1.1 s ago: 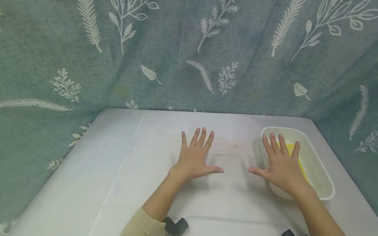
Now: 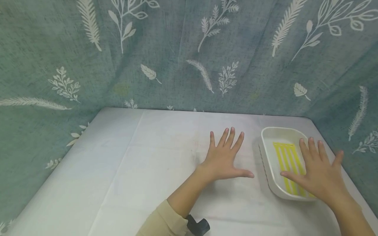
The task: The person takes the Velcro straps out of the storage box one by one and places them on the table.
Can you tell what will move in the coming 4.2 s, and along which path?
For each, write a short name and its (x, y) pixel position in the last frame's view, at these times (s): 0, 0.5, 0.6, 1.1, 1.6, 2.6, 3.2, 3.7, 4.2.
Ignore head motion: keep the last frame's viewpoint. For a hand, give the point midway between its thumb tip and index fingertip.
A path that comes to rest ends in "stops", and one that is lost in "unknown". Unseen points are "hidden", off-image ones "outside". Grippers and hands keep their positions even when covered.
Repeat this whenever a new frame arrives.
white plastic storage box: (295, 163) (295, 163) (295, 163) (295, 163) (296, 163) (285, 160) (275, 159) (268, 157) (259, 157)
left hand: (241, 152) (252, 156) (254, 156) (261, 159) (266, 165) (258, 166) (249, 164) (240, 164) (231, 163)
right hand: (284, 155) (299, 160) (302, 161) (306, 167) (307, 170) (298, 168) (287, 166) (279, 165) (270, 166)

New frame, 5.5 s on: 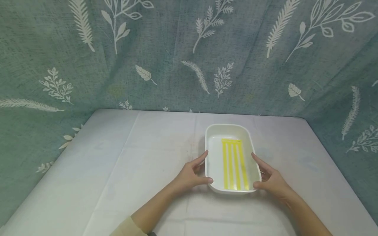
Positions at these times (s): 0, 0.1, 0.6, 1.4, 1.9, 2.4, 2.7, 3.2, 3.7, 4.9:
white plastic storage box: (232, 159) (230, 158) (222, 160) (212, 162) stops
left hand: (203, 165) (201, 165) (193, 166) (183, 169) (182, 169) (177, 155) (180, 144) (194, 133) (211, 139) (217, 149)
right hand: (243, 168) (242, 168) (234, 168) (226, 173) stops

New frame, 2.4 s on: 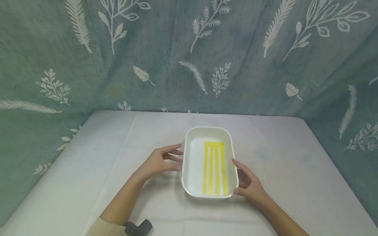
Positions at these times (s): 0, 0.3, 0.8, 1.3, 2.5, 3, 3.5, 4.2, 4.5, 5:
yellow Velcro strap: (223, 168) (223, 168) (223, 168) (223, 168) (223, 168) (224, 168) (226, 160) (224, 149) (223, 144) (213, 135)
left hand: (175, 155) (178, 144) (192, 133) (209, 139) (215, 149) (218, 148) (220, 139) (221, 129) (219, 125) (207, 117)

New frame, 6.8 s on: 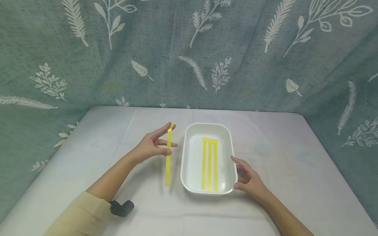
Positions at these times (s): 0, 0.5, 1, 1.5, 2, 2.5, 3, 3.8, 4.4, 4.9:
left hand: (165, 137) (165, 142) (166, 144) (166, 146) (167, 151) (167, 145) (173, 136) (190, 124) (205, 133) (206, 142)

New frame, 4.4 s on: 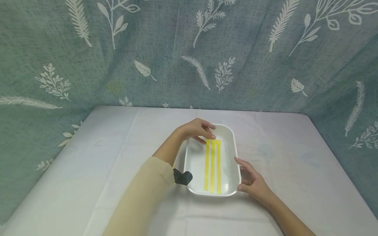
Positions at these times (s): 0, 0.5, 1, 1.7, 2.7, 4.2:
yellow Velcro strap: (219, 167) (219, 167) (221, 167) (221, 167) (224, 166) (216, 137)
left hand: (208, 134) (209, 143) (214, 146) (218, 145) (220, 146) (211, 118)

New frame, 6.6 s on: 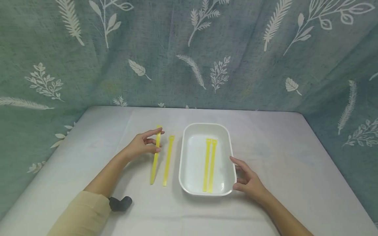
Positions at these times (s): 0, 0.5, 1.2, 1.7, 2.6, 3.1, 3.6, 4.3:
left hand: (155, 139) (157, 144) (155, 147) (156, 144) (171, 134) (186, 128) (202, 132) (208, 140)

